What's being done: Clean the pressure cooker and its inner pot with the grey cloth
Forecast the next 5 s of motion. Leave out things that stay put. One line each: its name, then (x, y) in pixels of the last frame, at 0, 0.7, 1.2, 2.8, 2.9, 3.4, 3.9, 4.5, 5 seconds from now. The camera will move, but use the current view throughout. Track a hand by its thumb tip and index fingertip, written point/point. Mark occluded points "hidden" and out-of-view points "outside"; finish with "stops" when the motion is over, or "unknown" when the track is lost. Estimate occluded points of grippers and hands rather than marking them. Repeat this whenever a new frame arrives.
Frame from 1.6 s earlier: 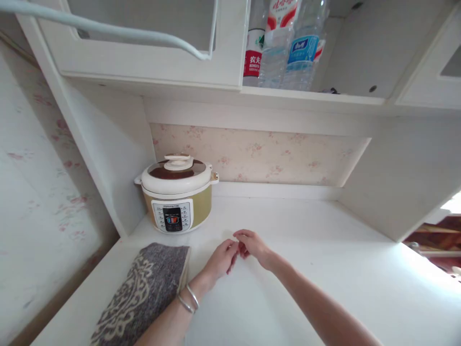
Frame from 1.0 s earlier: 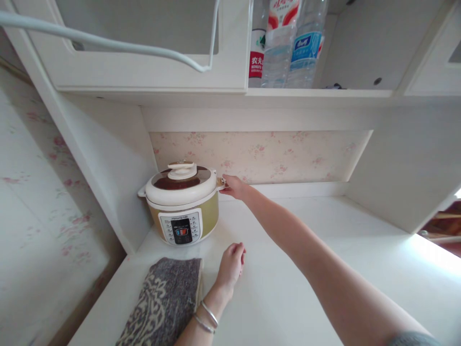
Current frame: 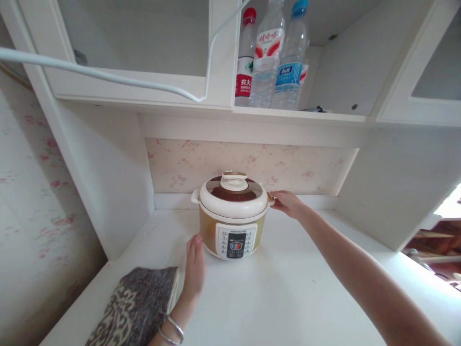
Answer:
gold and white pressure cooker: (233, 229) (251, 222) (248, 222) (253, 221) stops
round pressure cooker lid: (233, 192) (253, 189) (250, 189) (318, 211) (318, 212) (316, 223) (320, 226) (324, 230) (322, 230)
gold inner pot with black lining: hidden hidden hidden (255, 191) (255, 191) (255, 191) (256, 192) (257, 191) (256, 182)
left hand: (204, 241)/(206, 232) (233, 235)/(227, 226) (235, 239)/(229, 228) (243, 245)/(239, 232) (243, 245)/(239, 232) (243, 242)/(240, 233) (245, 187)/(235, 198) (239, 188)/(237, 185) (234, 167)/(228, 168)
right hand: (269, 193)/(267, 194) (283, 183)/(285, 183) (241, 175)/(240, 170) (327, 212)/(328, 213) (327, 216)/(327, 216) (318, 236)/(317, 231) unknown

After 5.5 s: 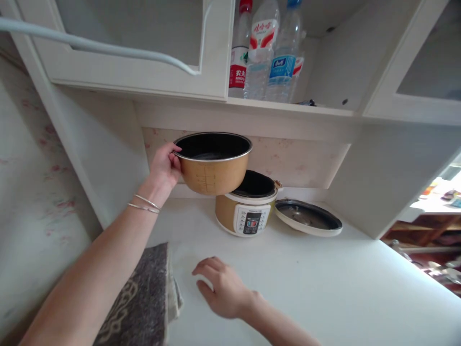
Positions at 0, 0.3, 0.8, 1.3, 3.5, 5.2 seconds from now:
gold inner pot with black lining: (213, 163) (174, 183) (157, 213) (164, 223) (169, 233) (171, 233)
grey patterned cloth: (144, 296) (131, 295) (196, 290) (212, 286) (156, 222) (162, 234)
left hand: (179, 150)/(169, 150) (137, 172)/(122, 173) (130, 207)/(120, 210) (139, 220)/(129, 224) (135, 226)/(131, 234) (132, 225)/(133, 233)
right hand: (199, 285)/(190, 277) outside/(91, 330) outside/(188, 295) (232, 319)/(212, 290) (153, 221)/(150, 218) (166, 236)/(155, 237)

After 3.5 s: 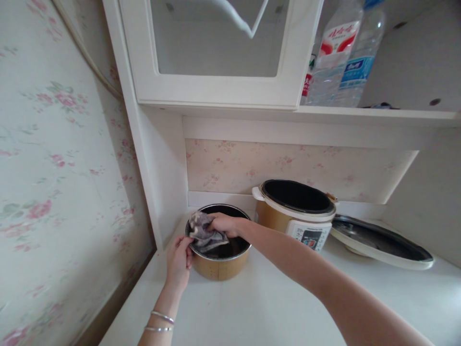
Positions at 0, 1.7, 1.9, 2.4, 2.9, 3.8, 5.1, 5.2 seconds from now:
gold inner pot with black lining: (220, 245) (223, 245) (226, 245) (225, 242) (227, 245) (227, 244) (234, 246) (235, 244)
grey patterned cloth: (207, 233) (217, 246) (232, 246) (223, 238) (215, 230) (241, 244) hidden hidden
left hand: (193, 236)/(188, 244) (190, 235)/(190, 243) (194, 235)/(194, 241) (195, 235)/(195, 241) (196, 234)/(197, 239) (196, 234)/(197, 237) (205, 235)/(205, 240) (205, 236)/(205, 240)
right hand: (206, 231)/(202, 228) (223, 249)/(211, 249) (226, 239)/(225, 241) unknown

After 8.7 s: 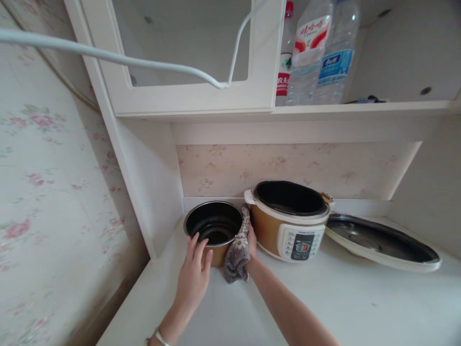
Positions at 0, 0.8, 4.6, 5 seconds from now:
grey patterned cloth: (238, 251) hidden (238, 257) (222, 272)
left hand: (208, 255)/(207, 242) (203, 253)/(207, 238) (200, 241)/(202, 236) (204, 242)/(205, 238)

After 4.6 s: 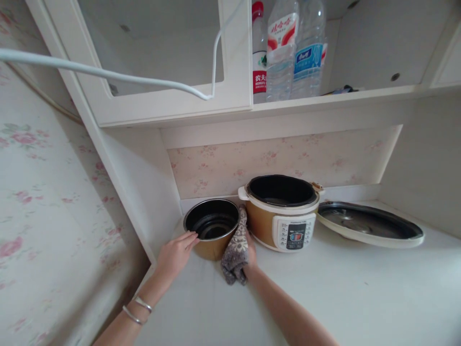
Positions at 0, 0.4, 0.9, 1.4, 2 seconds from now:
grey patterned cloth: (236, 252) (221, 268) (217, 293) (266, 302) (281, 298)
left hand: (196, 241)/(199, 236) (200, 241)/(202, 237) (186, 235)/(186, 232) unknown
right hand: (240, 234)/(237, 223) (225, 251)/(233, 240) (212, 319)/(217, 281) outside/(268, 322) (312, 325)/(290, 298)

